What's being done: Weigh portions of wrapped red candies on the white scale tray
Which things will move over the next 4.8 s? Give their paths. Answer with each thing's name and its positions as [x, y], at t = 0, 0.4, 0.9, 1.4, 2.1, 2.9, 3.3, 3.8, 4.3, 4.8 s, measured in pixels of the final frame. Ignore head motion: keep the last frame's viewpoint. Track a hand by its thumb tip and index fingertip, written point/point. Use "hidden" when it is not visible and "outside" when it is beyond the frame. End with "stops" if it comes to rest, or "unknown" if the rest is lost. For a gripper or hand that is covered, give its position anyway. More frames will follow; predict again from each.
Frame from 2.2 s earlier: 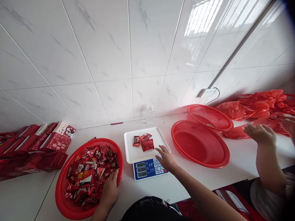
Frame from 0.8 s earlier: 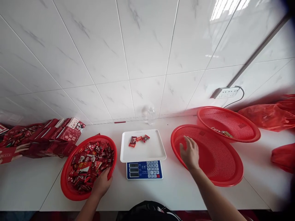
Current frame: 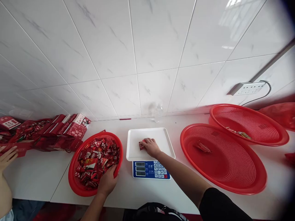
bunch of small red candies: [142, 145] [156, 136] [196, 150] [198, 154] stops
oblong dark red candy packet: hidden hidden hidden hidden hidden [141, 149] [147, 137] stops
red candy with white picture: hidden hidden hidden hidden hidden [130, 169] [133, 173] [143, 145] stops
red candy with white label: hidden hidden hidden hidden hidden hidden hidden [132, 166] [152, 148] [158, 143]
left hand: [117, 172]/[117, 165] [117, 172]/[117, 165] [119, 171]/[118, 166] [110, 160]/[112, 155] [111, 152]/[113, 147] [129, 163]/[130, 160] [133, 164]/[133, 163] [131, 165]/[130, 161] [120, 154]/[121, 150] [120, 160]/[118, 150]
right hand: [143, 147]/[139, 143] [159, 139]/[155, 135] [196, 150]/[206, 142] [167, 158]/[167, 152] [149, 171]/[149, 164] [143, 152]/[147, 145] [131, 167]/[133, 166] [139, 158]/[142, 152] [151, 154]/[157, 149] [143, 170]/[145, 166]

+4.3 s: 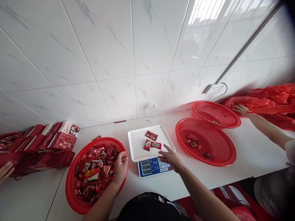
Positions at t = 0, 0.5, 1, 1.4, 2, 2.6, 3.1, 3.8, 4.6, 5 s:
red candy with white label: [156, 145] [162, 139] stops
small bright red candy: hidden hidden hidden hidden [130, 161] [158, 150] [156, 145] stops
large dark red packet with gold edge: hidden hidden hidden hidden [123, 171] [130, 178] [135, 189] [135, 187] [138, 190] [142, 180]
left hand: [127, 157]/[126, 153] [124, 165]/[119, 155] [123, 162]/[121, 157] [123, 160]/[122, 159] [126, 159]/[126, 156] [133, 162]/[137, 161] [142, 170]/[144, 164] [141, 173]/[142, 163] [144, 174]/[145, 168] [138, 162]/[143, 163]
right hand: [159, 151]/[161, 146] [154, 168]/[153, 164] [155, 170]/[153, 166] [160, 170]/[158, 166] [144, 165]/[140, 161] [156, 151]/[156, 149] [144, 169]/[140, 172] [152, 148]/[151, 144] [148, 172]/[145, 176] [147, 169]/[148, 177]

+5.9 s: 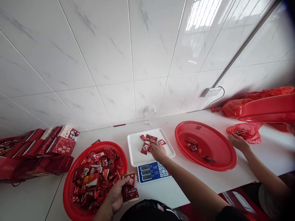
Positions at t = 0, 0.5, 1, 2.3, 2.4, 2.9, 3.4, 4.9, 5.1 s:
right hand: [150, 149]/[149, 144] [145, 148]/[144, 143] [146, 152]/[146, 143] [149, 154]/[149, 143] [152, 151]/[151, 143] [157, 143]/[154, 142] [194, 138]/[194, 138] [148, 146]/[146, 143] [159, 143]/[159, 141]

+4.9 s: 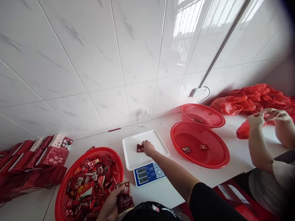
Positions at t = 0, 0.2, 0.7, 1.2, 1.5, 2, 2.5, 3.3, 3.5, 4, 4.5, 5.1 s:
large dark red packet with gold edge: [124, 198] [127, 195] [138, 173] [144, 155] [147, 147] stops
slim dark red candy with white lettering: hidden hidden hidden [133, 179] [136, 177] [144, 180] [148, 180] [147, 181] [145, 181] [146, 180] [147, 179] [155, 178]
bright red candy with dark end: hidden hidden hidden hidden hidden hidden [109, 163] [136, 153] [136, 153] [136, 153] [136, 153] hidden
pair of small red candies: hidden hidden hidden hidden hidden hidden hidden hidden hidden [114, 166] [125, 153] [138, 147]
left hand: [127, 186]/[128, 185] [129, 183]/[130, 182] [137, 169]/[137, 165] [133, 175]/[131, 169] [137, 183]/[134, 172] [111, 176]/[107, 167] [113, 165]/[107, 158] [116, 176]/[110, 165] [116, 176]/[113, 167] [113, 172]/[114, 170] [122, 144]/[123, 145] [135, 144]/[135, 143]
right hand: [143, 149]/[141, 146] [154, 144]/[153, 143] [162, 155]/[161, 151] [145, 159]/[147, 152] [137, 178]/[134, 172] [143, 182]/[140, 180] [146, 182]/[143, 179] [145, 181]/[143, 179] [143, 180]/[141, 178] [145, 181]/[143, 178] [146, 180]/[144, 178] [155, 178]/[152, 176]

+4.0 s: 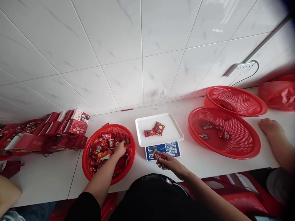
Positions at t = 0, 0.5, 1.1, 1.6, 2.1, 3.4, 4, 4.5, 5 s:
slim dark red candy with white lettering: [158, 157] [158, 156] [166, 156] [156, 131] stops
pair of small red candies: [126, 141] [137, 131] [150, 127] stops
left hand: [126, 146]/[127, 144] [136, 123]/[135, 124] [149, 124]/[148, 123] [133, 141]/[134, 139] [128, 157]/[131, 152] [126, 152]/[127, 153] [126, 152]/[127, 153] [122, 148]/[124, 146] [145, 153]/[148, 154]
right hand: [158, 157]/[155, 155] [160, 157]/[156, 154] [169, 157]/[164, 154] [161, 137]/[162, 131] [169, 155]/[168, 152] [191, 142]/[189, 142] [208, 148]/[205, 147] [191, 147]/[191, 146] [149, 158]/[149, 162]

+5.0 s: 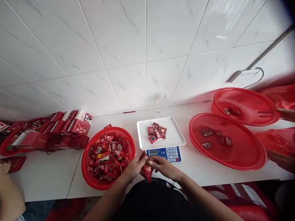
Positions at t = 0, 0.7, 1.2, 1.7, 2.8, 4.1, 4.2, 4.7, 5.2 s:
shiny red snack packet: [147, 171] [146, 164] [144, 159] [148, 161] [142, 158] [138, 159] stops
dark red candy packet: hidden [153, 153] [156, 155] [156, 154] [168, 147] hidden hidden hidden hidden
left hand: [146, 155]/[149, 157] [145, 152]/[147, 156] [149, 162]/[147, 154] [153, 160]/[151, 157] [142, 151]/[144, 151] [139, 153]/[141, 155] stops
right hand: [150, 161]/[149, 165] [155, 155]/[156, 162] [158, 156]/[153, 161] [156, 157]/[154, 163] [166, 146]/[164, 152] [191, 126]/[192, 122] [198, 126]/[204, 120] [155, 141]/[150, 137] [180, 128]/[182, 122]

